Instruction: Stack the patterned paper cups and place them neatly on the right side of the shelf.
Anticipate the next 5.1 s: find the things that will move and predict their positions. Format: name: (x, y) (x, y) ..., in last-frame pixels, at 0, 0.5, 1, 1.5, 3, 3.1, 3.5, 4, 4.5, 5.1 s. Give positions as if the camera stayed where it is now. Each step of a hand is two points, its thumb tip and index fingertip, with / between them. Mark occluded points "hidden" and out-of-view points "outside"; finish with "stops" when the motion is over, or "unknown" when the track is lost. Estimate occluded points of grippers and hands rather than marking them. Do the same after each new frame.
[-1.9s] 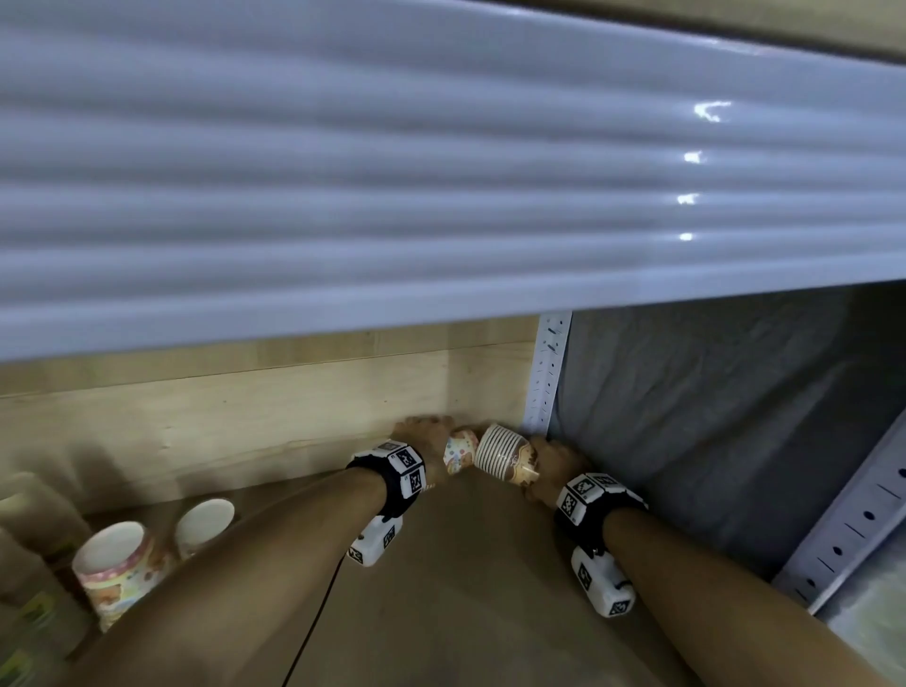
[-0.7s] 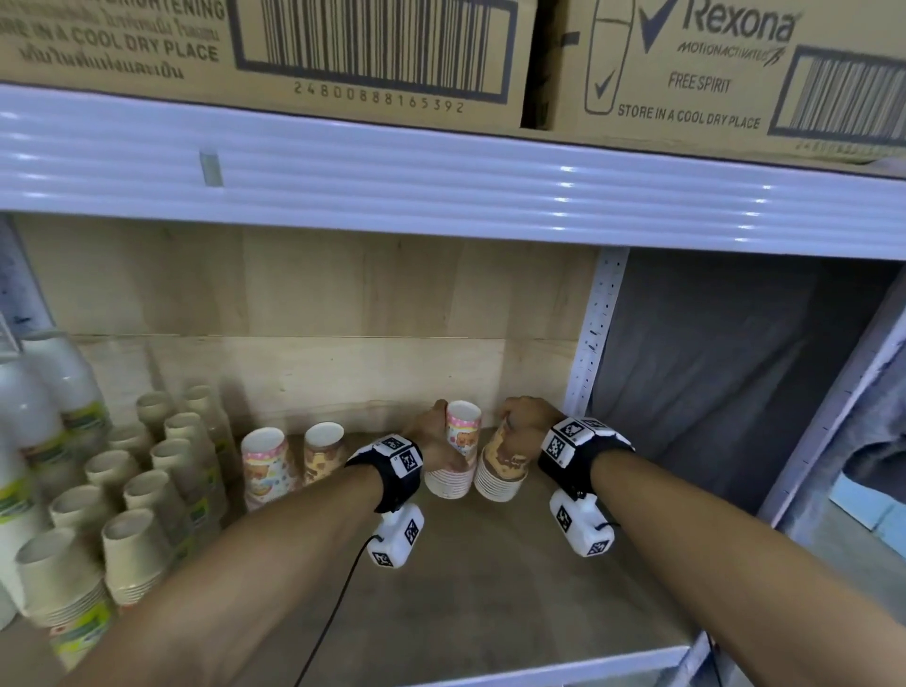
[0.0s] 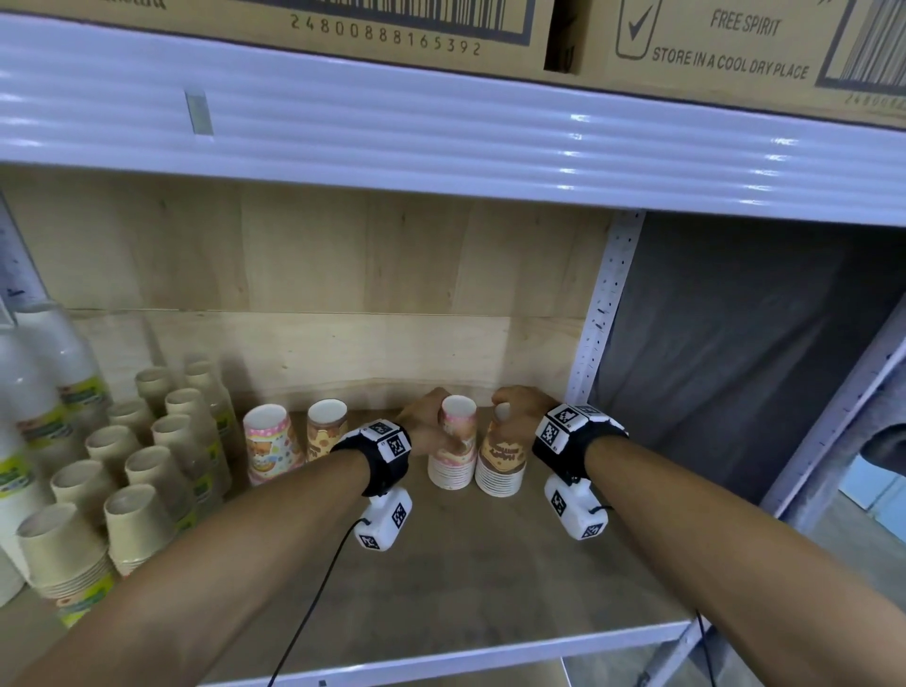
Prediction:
pink patterned cup stack: (454, 443) (454, 460) (459, 456) (466, 408) (475, 365) (475, 372) stops
brown patterned cup stack: (503, 456) (501, 457) (501, 457) (503, 425) (498, 400) (498, 399) (500, 368) stops
pink patterned cup stack: (270, 442) (270, 442) (270, 442) (270, 442) (270, 442) (270, 442) (270, 442) (270, 442) (276, 464) (347, 439)
brown patterned cup stack: (327, 428) (327, 428) (327, 428) (327, 428) (327, 428) (327, 428) (327, 428) (327, 428) (331, 452) (399, 436)
left hand: (463, 447)/(454, 411) (475, 410)/(465, 378) (475, 414)/(467, 390) (476, 390)/(471, 363) (471, 363)/(462, 342) (461, 354)/(454, 334) (369, 356)/(360, 335) (294, 411)/(281, 394) (283, 429)/(289, 409) (361, 405)/(354, 375)
right hand: (490, 432)/(504, 419) (485, 414)/(502, 402) (497, 417)/(504, 402) (501, 391)/(504, 377) (488, 372)/(489, 362) (482, 365)/(486, 358) (402, 363)/(404, 344) (330, 429)/(310, 390) (328, 420)/(302, 404) (389, 416)/(375, 389)

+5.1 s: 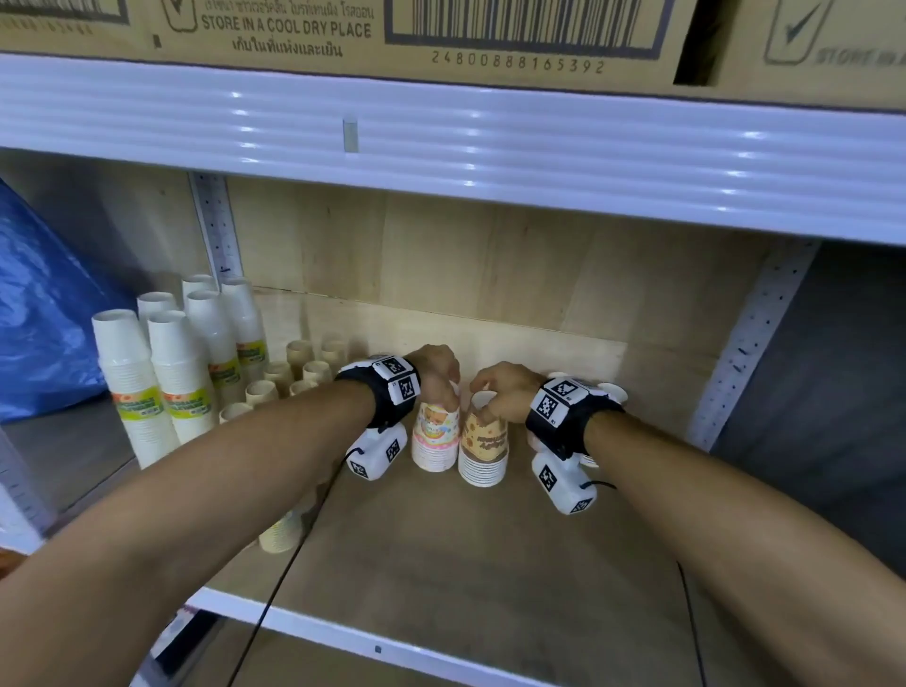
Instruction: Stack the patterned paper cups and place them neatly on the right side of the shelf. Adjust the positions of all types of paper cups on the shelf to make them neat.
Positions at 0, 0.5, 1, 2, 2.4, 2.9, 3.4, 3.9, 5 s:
pink patterned cup stack: (436, 432) (531, 437) (557, 444) (556, 451) (538, 457) stops
brown patterned cup stack: (484, 441) (581, 455) (603, 460) (600, 463) (601, 459) (586, 488) stops
plain tan cup stack: (219, 486) (219, 486) (219, 486) (219, 486) (219, 486) (219, 486) (219, 486) (207, 514) (333, 458)
plain tan cup stack: (280, 531) (280, 531) (280, 531) (280, 531) (280, 531) (280, 531) (280, 531) (266, 506) (382, 459)
left hand: (455, 404)/(455, 375) (552, 410)/(541, 381) (579, 418)/(564, 392) (585, 418)/(569, 397) (560, 394)/(540, 376) (420, 332)/(399, 320) (228, 400)/(226, 387) (220, 466)/(230, 440) (342, 418)/(352, 402)
right hand: (480, 420)/(472, 391) (581, 426)/(575, 415) (605, 427)/(607, 419) (602, 426)/(599, 417) (596, 412)/(604, 391) (454, 370)/(459, 347) (266, 420)/(274, 404) (241, 466)/(250, 447) (369, 419)/(370, 401)

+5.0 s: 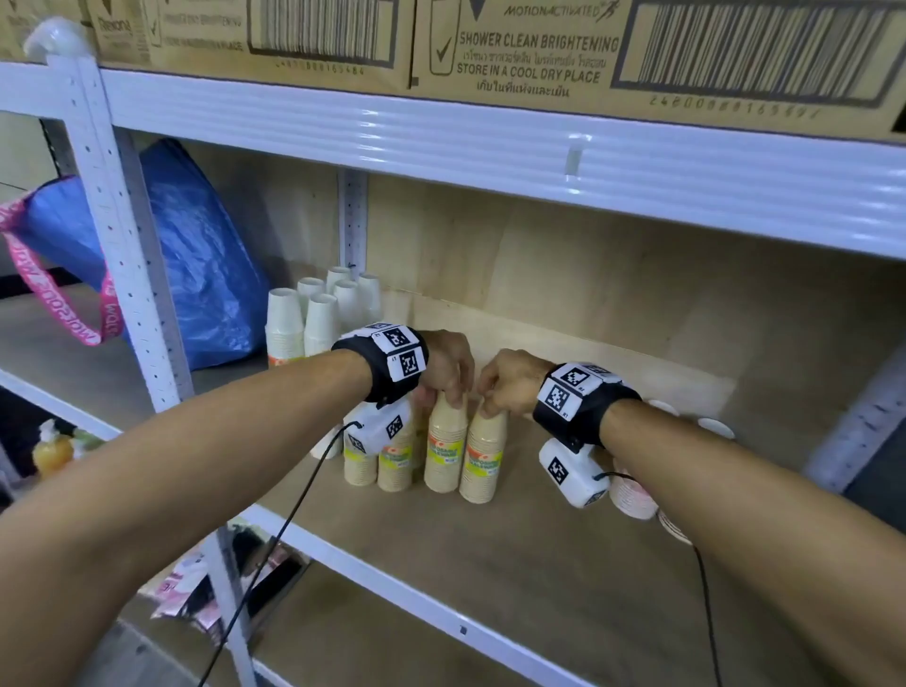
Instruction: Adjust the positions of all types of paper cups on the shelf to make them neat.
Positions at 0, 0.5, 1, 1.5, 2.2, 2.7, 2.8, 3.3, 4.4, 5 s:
plain tan cup stack: (444, 443) (499, 389) (518, 365) (516, 362) (502, 366) stops
plain tan cup stack: (483, 453) (540, 403) (547, 380) (541, 375) (528, 373) stops
plain tan cup stack: (360, 460) (360, 460) (360, 460) (360, 460) (360, 460) (360, 460) (360, 460) (360, 460) (355, 441) (427, 423)
plain tan cup stack: (395, 460) (395, 460) (395, 460) (395, 460) (395, 460) (395, 460) (395, 460) (395, 460) (394, 449) (470, 436)
left hand: (457, 408)/(466, 395) (509, 377)/(515, 364) (526, 362)/(528, 352) (529, 363)/(527, 358) (531, 349)/(525, 336) (477, 347)/(475, 333) (462, 347)/(459, 334) (384, 373)/(378, 369) (373, 404)/(380, 396) (446, 383)/(457, 377)
right hand: (480, 413)/(480, 397) (547, 386)/(547, 370) (562, 371)/(557, 363) (554, 365)/(549, 364) (545, 352)/(549, 338) (493, 346)/(495, 331) (476, 350)/(478, 335) (397, 388)/(403, 377) (392, 415)/(401, 407) (469, 403)/(472, 388)

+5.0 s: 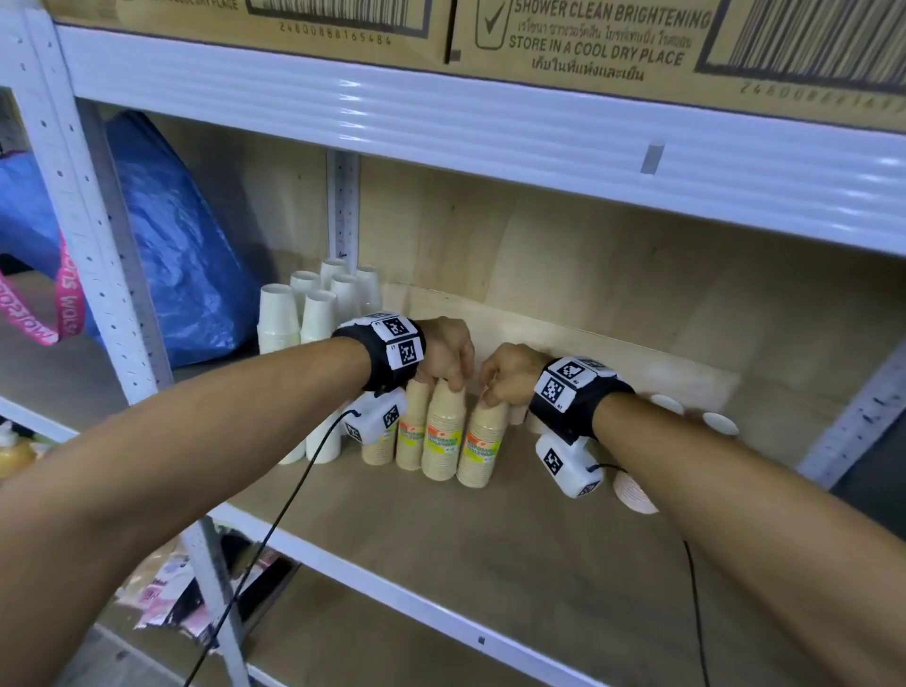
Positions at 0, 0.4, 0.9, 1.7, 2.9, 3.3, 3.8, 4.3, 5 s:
plain tan cup stack: (443, 431) (495, 404) (520, 389) (523, 389) (530, 388) stops
plain tan cup stack: (483, 441) (546, 426) (575, 414) (576, 398) hidden (582, 375) stops
plain tan cup stack: (378, 445) (378, 445) (378, 445) (378, 445) (378, 445) (378, 445) (377, 426) (379, 426) (444, 423)
plain tan cup stack: (412, 432) (412, 432) (412, 432) (412, 432) (412, 432) (412, 432) (412, 430) (414, 430) (480, 434)
left hand: (457, 385)/(467, 377) (508, 371)/(516, 363) (531, 366)/(536, 357) (536, 370)/(538, 361) (461, 339)/(462, 318) (410, 355)/(413, 348) (392, 386)/(392, 381) (392, 391)/(397, 383) (461, 385)/(468, 371)
right hand: (480, 404)/(482, 388) (546, 395)/(552, 384) (581, 387)/(585, 379) (582, 372)/(583, 364) (513, 336)/(520, 327) (430, 358)/(432, 356) (403, 386)/(411, 388) (421, 395)/(415, 383) (483, 399)/(482, 384)

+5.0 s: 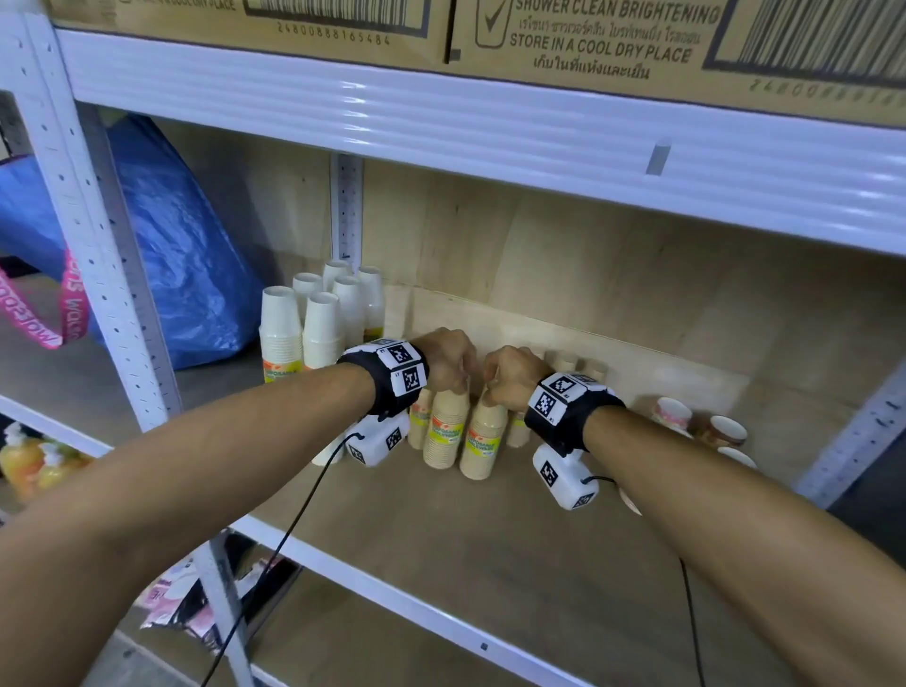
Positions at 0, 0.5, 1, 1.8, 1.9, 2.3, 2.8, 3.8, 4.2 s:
plain tan cup stack: (446, 426) (534, 422) (567, 406) (564, 406) (564, 405) (558, 376) stops
plain tan cup stack: (483, 438) (566, 441) (592, 426) (589, 423) (590, 423) (583, 439) stops
plain tan cup stack: hidden hidden (396, 357) (396, 357) (396, 357) (396, 357) (396, 357) (396, 404) (429, 414)
plain tan cup stack: hidden (441, 408) (441, 408) (441, 408) (441, 408) (441, 408) (441, 408) (428, 398) (464, 415)
left hand: (463, 388)/(471, 374) (548, 390)/(550, 378) (576, 386)/(581, 377) (571, 384)/(574, 377) (572, 380)/(574, 372) (553, 354)/(552, 333) (454, 340)/(457, 322) (407, 360)/(411, 353) (442, 370)/(443, 358)
right hand: (486, 402)/(485, 386) (567, 406)/(570, 393) (598, 399)/(596, 391) (593, 394)/(589, 386) (592, 391)/(590, 380) (568, 366)/(574, 347) (478, 349)/(481, 334) (424, 376)/(431, 371) (461, 382)/(471, 372)

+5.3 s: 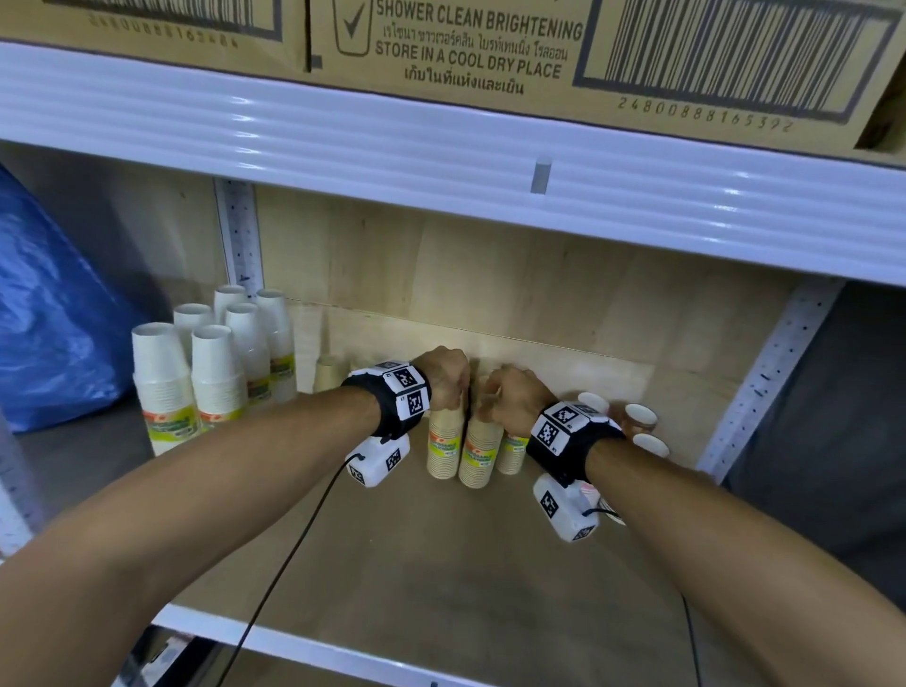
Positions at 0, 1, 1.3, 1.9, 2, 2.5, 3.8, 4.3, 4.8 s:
plain tan cup stack: (480, 448) (482, 449) (482, 447) (474, 474) (474, 474) hidden hidden hidden hidden
plain tan cup stack: (330, 373) (330, 373) (330, 373) (330, 373) (330, 373) (330, 414) (380, 454) (460, 472) (477, 473)
plain tan cup stack: (355, 385) (355, 385) (355, 385) (355, 385) (355, 385) (338, 383) (395, 498) (532, 523) (548, 479)
left hand: (455, 403)/(462, 388) (459, 406)/(463, 396) (464, 389)/(462, 374) (367, 353)/(364, 330) (354, 353)/(353, 330) (339, 359)/(336, 339) (393, 406)/(400, 394) (470, 431)/(477, 420) (491, 435)/(495, 421)
right hand: (481, 413)/(484, 406) (481, 413)/(485, 415) (481, 391)/(485, 384) (398, 367)/(406, 355) (388, 368)/(393, 355) (352, 381)/(352, 355) (416, 417)/(417, 395) (504, 435)/(506, 421) (533, 426)/(531, 417)

